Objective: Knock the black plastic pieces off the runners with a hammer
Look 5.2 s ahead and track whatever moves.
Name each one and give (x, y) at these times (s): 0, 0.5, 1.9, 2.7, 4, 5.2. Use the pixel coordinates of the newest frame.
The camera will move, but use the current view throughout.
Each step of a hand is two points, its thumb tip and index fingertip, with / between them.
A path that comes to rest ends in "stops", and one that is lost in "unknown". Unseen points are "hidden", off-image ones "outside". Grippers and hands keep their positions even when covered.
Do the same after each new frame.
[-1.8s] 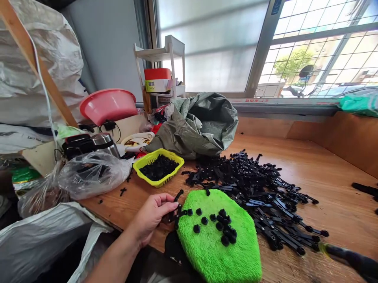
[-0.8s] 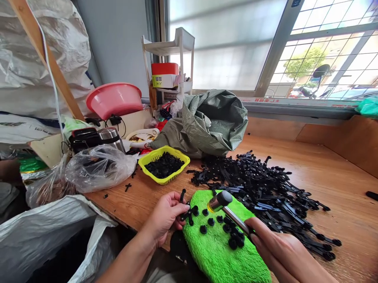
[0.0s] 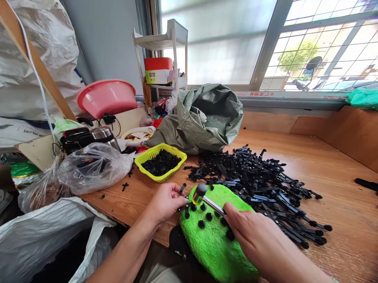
small hammer with yellow and black head: (213, 204) (211, 206) (235, 206) (230, 202) (256, 231) (221, 226)
bunch of black plastic runners: (184, 201) (186, 199) (197, 196) (199, 195) (195, 235) (191, 241)
left hand: (189, 201)/(184, 196) (190, 201)/(184, 197) (204, 193)/(194, 190) (204, 192)/(194, 188) (196, 222)/(199, 219) (199, 225)/(200, 236)
right hand: (231, 214)/(229, 224) (234, 220)/(228, 227) (254, 223)/(249, 236) (242, 222)/(243, 234) (302, 271)/(280, 267) (249, 244)/(243, 253)

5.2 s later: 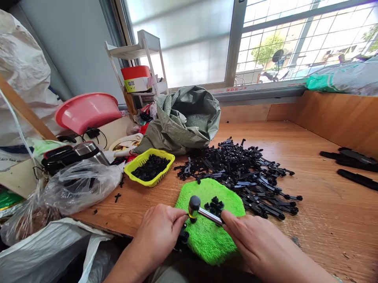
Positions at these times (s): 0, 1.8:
small hammer with yellow and black head: (208, 215) (236, 211)
bunch of black plastic runners: (182, 234) (189, 194)
left hand: (188, 218)/(191, 228) (193, 195)/(187, 193)
right hand: (231, 225)/(228, 235) (264, 230)/(248, 231)

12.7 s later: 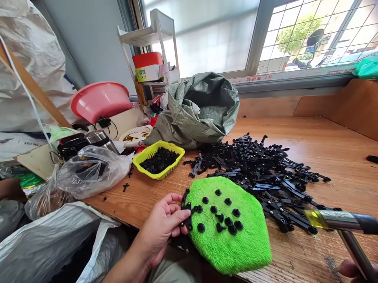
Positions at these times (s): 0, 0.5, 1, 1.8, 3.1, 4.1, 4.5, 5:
small hammer with yellow and black head: hidden hidden (249, 209) (216, 207) (248, 230) (224, 231) (261, 226) (249, 210)
bunch of black plastic runners: (187, 211) (189, 206) (191, 205) (191, 205) (190, 215) (191, 214) (194, 216) (196, 215)
left hand: (193, 210)/(184, 202) (196, 202)/(188, 198) (197, 202)/(188, 198) (197, 203)/(187, 197) (193, 210)/(187, 205) (198, 211)/(185, 206) (201, 203)/(201, 204) (200, 202)/(204, 201)

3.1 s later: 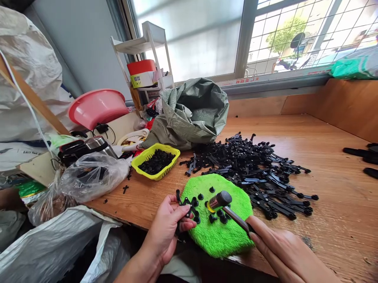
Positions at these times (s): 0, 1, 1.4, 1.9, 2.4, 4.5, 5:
small hammer with yellow and black head: (234, 217) (215, 220) (244, 212) (235, 199) (215, 193) hidden (340, 236)
bunch of black plastic runners: (186, 210) (187, 208) (190, 210) (192, 210) (192, 207) hidden (199, 174)
left hand: (188, 205)/(183, 201) (193, 205)/(182, 202) (195, 197)/(196, 199) (195, 197)/(199, 197) (192, 195)/(198, 196) unknown
right hand: (268, 242)/(249, 238) (248, 240)/(236, 246) (272, 232)/(251, 222) (256, 215)/(248, 223) (233, 203)/(235, 212) unknown

